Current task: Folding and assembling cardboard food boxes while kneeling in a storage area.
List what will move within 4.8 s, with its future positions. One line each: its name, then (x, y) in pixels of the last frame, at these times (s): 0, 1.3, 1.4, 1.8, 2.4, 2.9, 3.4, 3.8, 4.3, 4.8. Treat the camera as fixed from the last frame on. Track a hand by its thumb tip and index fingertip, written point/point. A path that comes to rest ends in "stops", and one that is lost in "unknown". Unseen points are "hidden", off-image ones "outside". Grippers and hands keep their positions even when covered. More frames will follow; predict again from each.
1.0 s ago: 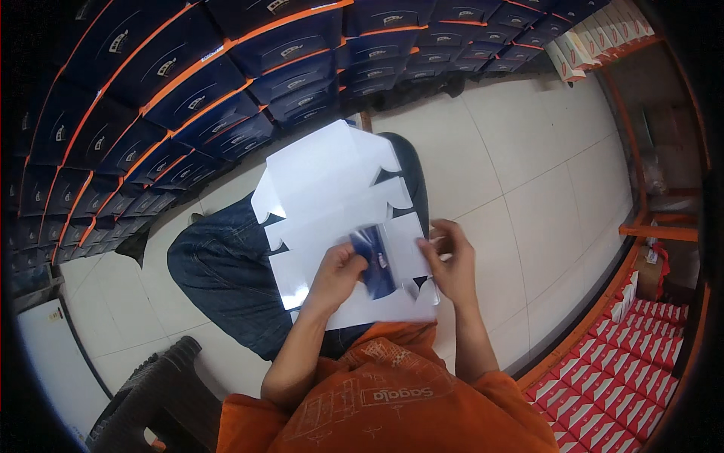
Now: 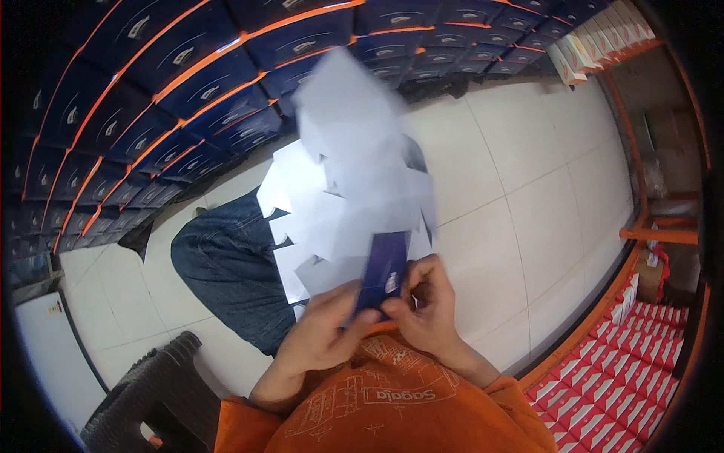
navy and orange cardboard food box: (360, 198) (300, 265) (295, 262) (263, 239) (264, 252) (286, 271) (289, 257) (290, 256) (322, 228) (285, 276)
left hand: (370, 308)/(372, 280) (314, 309)/(321, 299) (320, 318)/(327, 302) (249, 261)/(260, 237) (228, 244)/(240, 223) (273, 234)/(276, 225) (299, 238)/(289, 220) (273, 297)/(284, 257) (252, 297)/(230, 224) (281, 320)/(270, 231)
right hand: (391, 286)/(416, 267) (342, 296)/(323, 272) (342, 317)/(311, 293) (323, 315)/(311, 283) (320, 312)/(291, 263) (324, 271)/(313, 258) (339, 255)/(311, 232) (317, 256)/(302, 201) (320, 246)/(317, 235) (299, 271)/(292, 210)

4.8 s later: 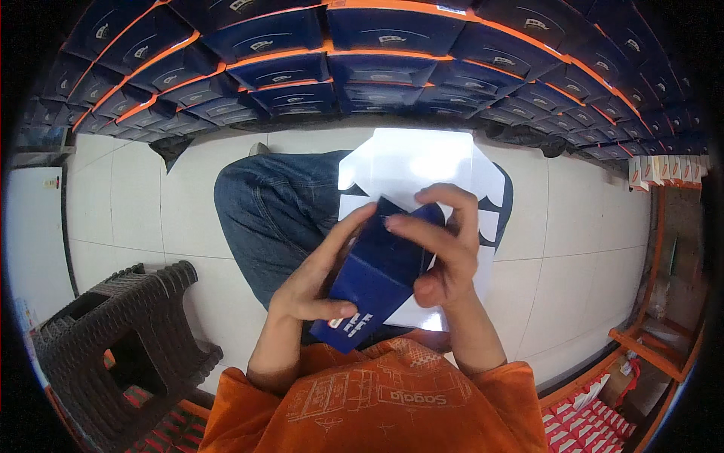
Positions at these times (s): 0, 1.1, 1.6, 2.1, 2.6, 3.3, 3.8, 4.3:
stack of flat white box blanks: (416, 193) (416, 193) (416, 193) (416, 193) (416, 193) (416, 193) (446, 237) (676, 199)

